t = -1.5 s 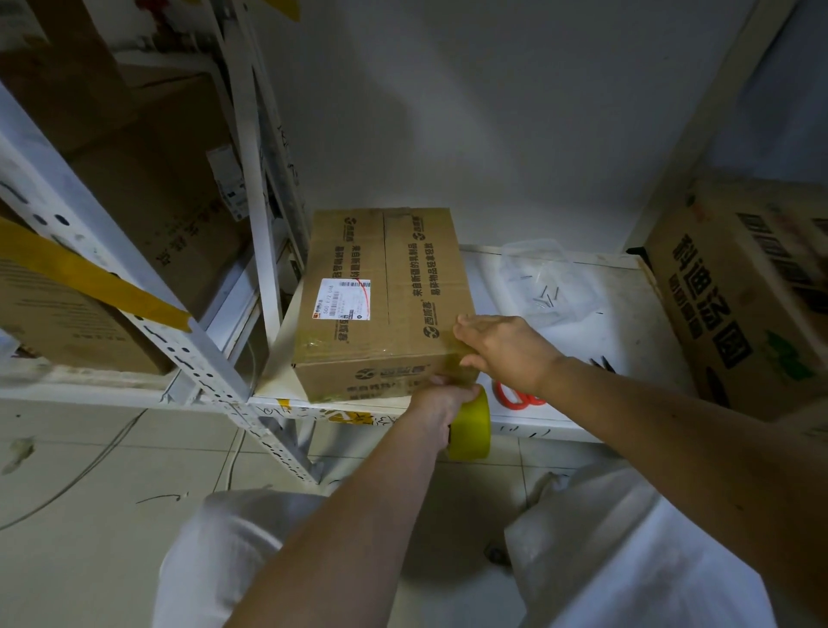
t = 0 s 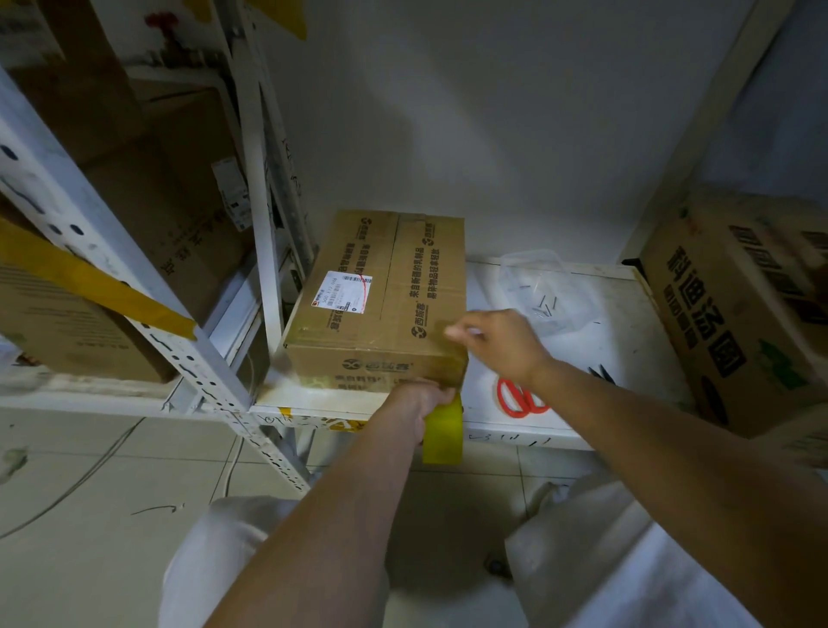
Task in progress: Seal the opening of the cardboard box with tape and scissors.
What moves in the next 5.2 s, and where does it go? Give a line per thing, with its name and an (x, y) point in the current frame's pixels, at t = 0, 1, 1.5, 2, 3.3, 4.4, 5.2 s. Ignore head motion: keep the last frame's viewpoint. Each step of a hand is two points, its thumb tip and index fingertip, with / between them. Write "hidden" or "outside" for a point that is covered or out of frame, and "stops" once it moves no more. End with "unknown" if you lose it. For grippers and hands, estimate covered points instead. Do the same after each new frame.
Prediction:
yellow tape roll: (442, 430) (423, 442) (420, 445) (414, 444) (402, 459) (322, 424) (306, 438)
red-handled scissors: (516, 386) (544, 408) (498, 402) (484, 405) (518, 408) stops
left hand: (457, 395)/(450, 393) (445, 415)/(441, 404) (444, 419)/(437, 405) (438, 421)/(434, 407) (429, 431)/(425, 418) (332, 380)/(330, 379) (337, 384)/(342, 387)
right hand: (449, 329)/(464, 335) (539, 426)/(550, 429) (487, 411)/(493, 422) (469, 412)/(496, 423) (463, 353)/(471, 324) (435, 374)/(454, 353) (473, 346)/(467, 326)

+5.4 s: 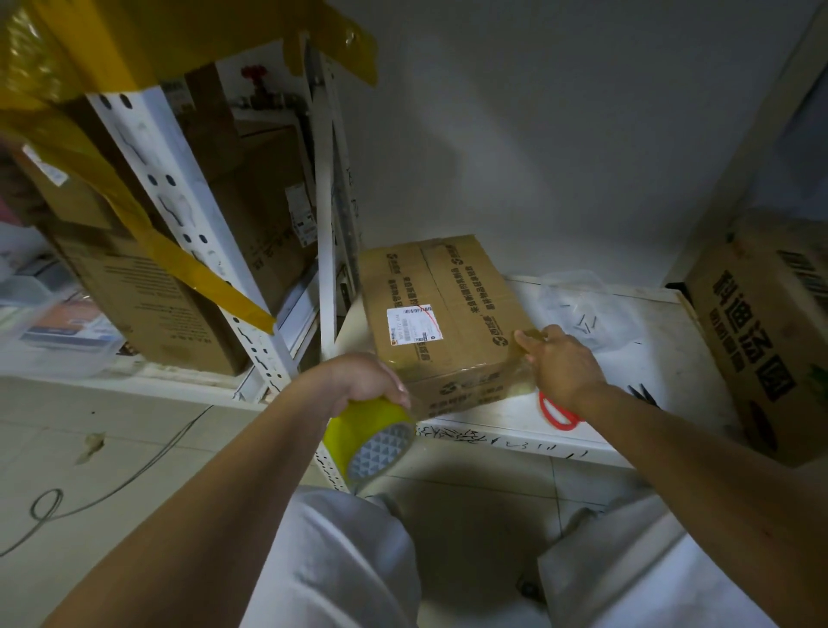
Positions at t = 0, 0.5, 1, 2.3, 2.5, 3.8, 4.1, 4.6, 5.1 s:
small cardboard box with white label: (442, 319) (424, 329) stops
yellow tape roll: (370, 442) (444, 450) (491, 444) (472, 388) (484, 396) (514, 429) stops
red-handled scissors: (556, 407) (561, 399) (606, 395) (616, 406) stops
left hand: (412, 403)/(410, 401) (476, 415)/(476, 409) (522, 407)/(525, 405) (488, 345)/(494, 345) (504, 350)/(505, 350) (524, 392)/(510, 390) (520, 383)/(504, 384) (524, 389)/(506, 381) (532, 410)/(518, 394)
right hand: (532, 353)/(517, 327) (563, 392)/(555, 373) (618, 418)/(606, 404) (495, 314)/(496, 334) (506, 348)/(512, 350) (521, 348)/(532, 359) (514, 347)/(518, 353) (508, 349)/(538, 327) (523, 352)/(529, 336)

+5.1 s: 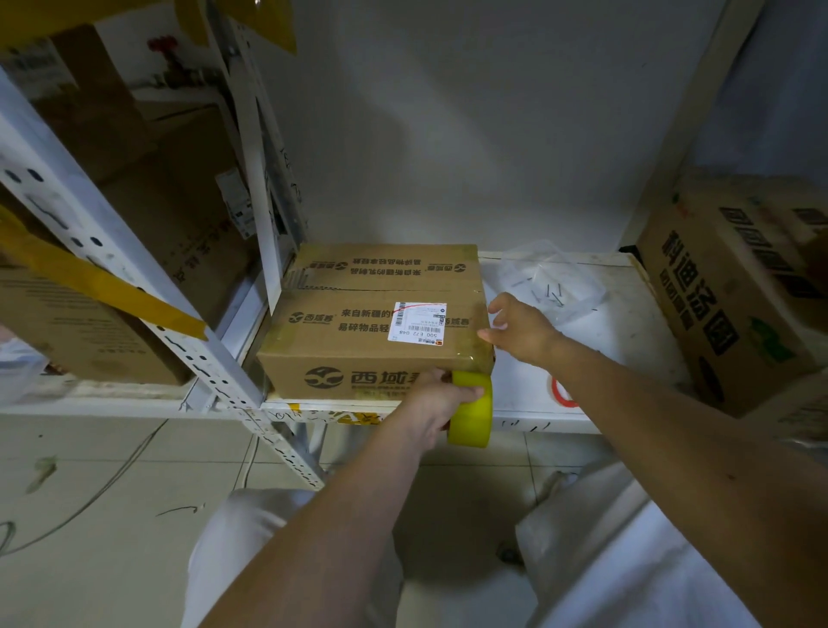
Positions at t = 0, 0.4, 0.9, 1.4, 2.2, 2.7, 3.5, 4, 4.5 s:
yellow tape roll: (470, 409) (473, 414) (465, 428) (464, 428) (463, 427) (463, 427) (461, 426) (444, 431) (436, 444)
red-handled scissors: (561, 387) (561, 387) (561, 387) (561, 387) (549, 364) (560, 387) (528, 381) (538, 391) (556, 367)
left hand: (489, 390)/(475, 376) (478, 386)/(474, 376) (467, 391)/(477, 387) (469, 388)/(472, 387) (473, 392)/(474, 389) (484, 393)/(474, 393) (484, 394)/(476, 393) (467, 404)/(465, 397) (447, 403)/(442, 404)
right hand: (478, 331)/(485, 314) (461, 352)/(465, 352) (461, 368)/(465, 345) (476, 341)/(479, 337) (542, 373)/(573, 378) (560, 402)/(557, 409) (513, 392)/(531, 403) (531, 427)/(540, 405) (545, 387)/(572, 371)

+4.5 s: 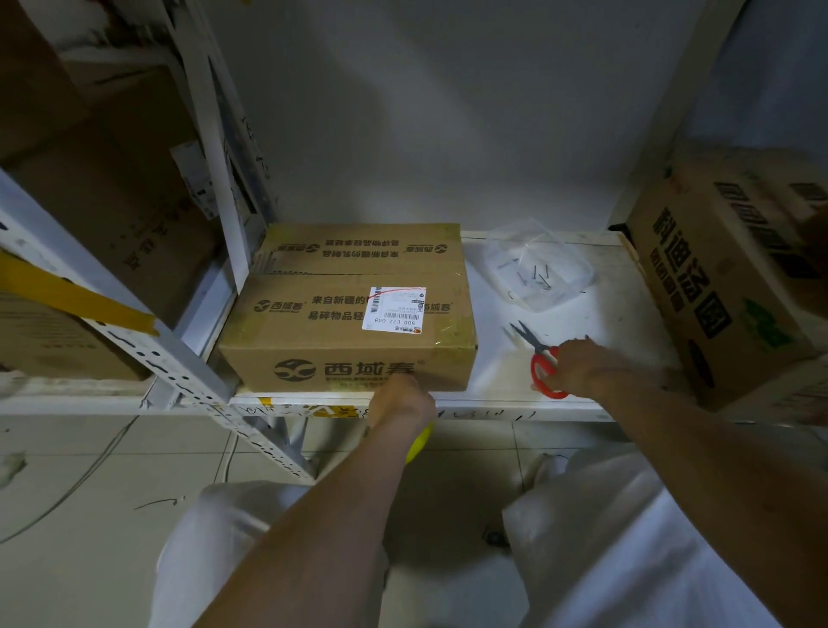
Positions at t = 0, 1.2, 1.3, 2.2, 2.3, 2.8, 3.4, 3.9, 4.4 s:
small cardboard box with white label: (352, 303) (350, 305) (350, 304) (353, 306) (357, 305) (347, 288) (360, 300) (373, 303) (373, 303)
yellow tape roll: (417, 438) (413, 433) (403, 433) (259, 419) (283, 427) (388, 457) (386, 446) (433, 429) (448, 399)
red-handled scissors: (542, 359) (520, 394) stops
left hand: (428, 395)/(423, 395) (433, 390)/(429, 392) (425, 389)/(420, 391) (288, 357)/(278, 357) (312, 367)/(303, 363) (423, 404)/(414, 398) (414, 397)/(411, 393) (452, 378)/(453, 376) (456, 380)/(439, 371)
right hand: (531, 375)/(559, 357) (425, 372)/(469, 340) (416, 362)/(465, 334) (478, 325)/(469, 308) (470, 310)/(464, 289) (372, 366)/(383, 317) (432, 367)/(422, 319) (444, 370)/(447, 369) (447, 333)/(456, 341)

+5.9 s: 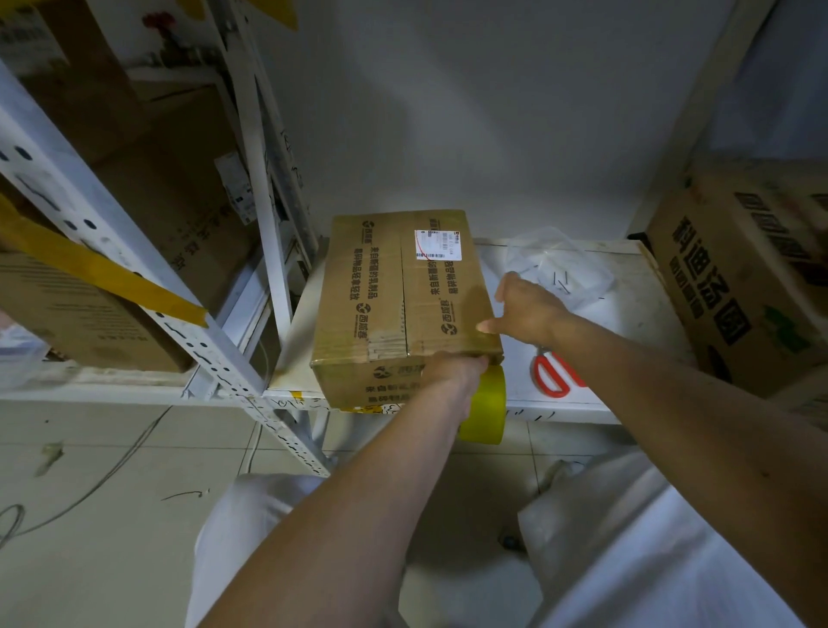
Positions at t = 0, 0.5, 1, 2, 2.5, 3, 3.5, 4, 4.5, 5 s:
yellow tape roll: (481, 407) (480, 406) (482, 406) (474, 423) (473, 423) (471, 425) (475, 430) (469, 436) stops
red-handled scissors: (549, 366) (549, 366) (549, 366) (549, 366) (549, 366) (544, 355) (553, 369) (583, 395) (547, 395) (529, 390)
left hand: (486, 347)/(474, 359) (502, 371)/(483, 363) (491, 385)/(492, 387) (470, 378)/(464, 390) (478, 378)/(462, 387) (475, 379)/(460, 390) (478, 386)/(474, 388) (475, 391)/(474, 392) (483, 398)/(473, 397) (481, 397)/(471, 397)
right hand: (477, 324)/(496, 300) (467, 322)/(495, 326) (463, 355)/(469, 346) (456, 366)/(468, 335) (499, 348)/(497, 328) (555, 361)/(558, 363) (563, 389)/(583, 372) (576, 411)/(578, 417) (542, 409)/(540, 415) (516, 399)/(534, 410)

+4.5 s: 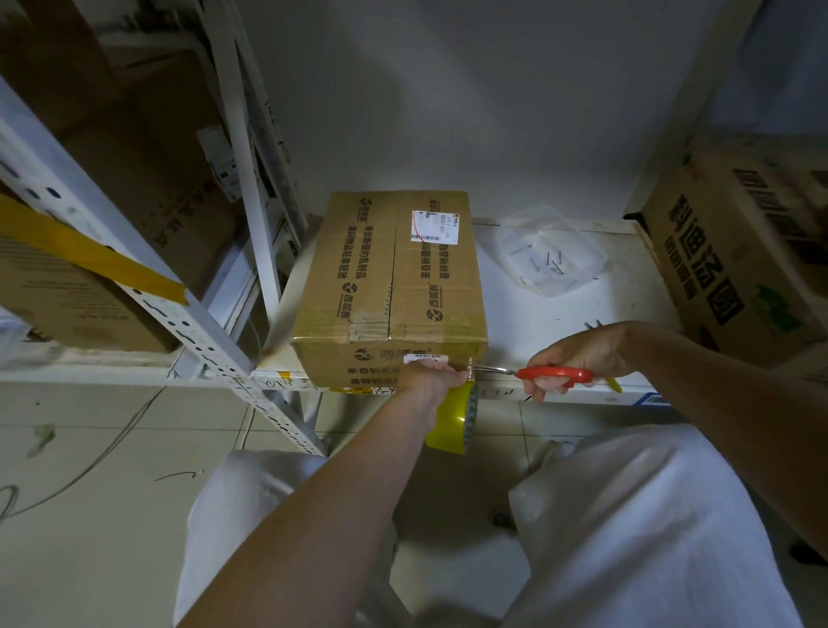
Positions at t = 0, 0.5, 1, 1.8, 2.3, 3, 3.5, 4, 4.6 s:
small cardboard box with white label: (392, 285) (392, 285) (392, 285) (392, 285) (389, 281) (410, 285) (411, 276) stops
yellow tape roll: (453, 416) (452, 415) (436, 421) (418, 434) (415, 434) (362, 437) (388, 447) (407, 405) (418, 421)
red-handled scissors: (534, 373) (516, 368) (551, 393) (528, 367) stops
left hand: (472, 378)/(462, 377) (470, 377)/(460, 377) (462, 381)/(442, 376) (432, 390)/(420, 390) (425, 386)/(417, 390) (379, 388)/(370, 393) (405, 397)/(394, 392) (419, 373)/(366, 368) (422, 383)/(408, 389)
right hand: (531, 389)/(529, 395) (505, 378)/(523, 390) (535, 409)/(578, 400) (449, 339)/(458, 299) (440, 360)/(456, 305) (512, 313)/(498, 280) (396, 400)/(395, 388) (397, 346)/(402, 351) (387, 329)/(395, 335)

